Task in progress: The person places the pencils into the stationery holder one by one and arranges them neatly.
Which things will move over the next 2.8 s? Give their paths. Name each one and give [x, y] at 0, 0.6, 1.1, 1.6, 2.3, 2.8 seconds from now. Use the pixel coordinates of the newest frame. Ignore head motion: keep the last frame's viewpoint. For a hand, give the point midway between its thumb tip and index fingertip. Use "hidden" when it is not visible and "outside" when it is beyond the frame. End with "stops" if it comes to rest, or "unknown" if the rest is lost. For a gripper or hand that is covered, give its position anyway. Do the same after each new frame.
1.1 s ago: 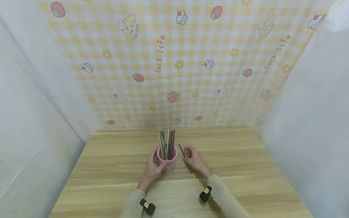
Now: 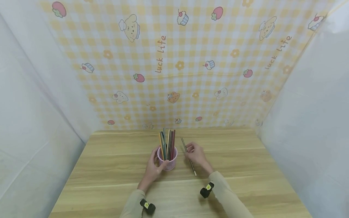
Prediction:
black and yellow striped pencil: [189, 156] [186, 151] [186, 147] [187, 143] [185, 131] [174, 138]
right hand: [184, 152] [183, 148] [185, 143] [185, 138] [183, 128] [172, 135]

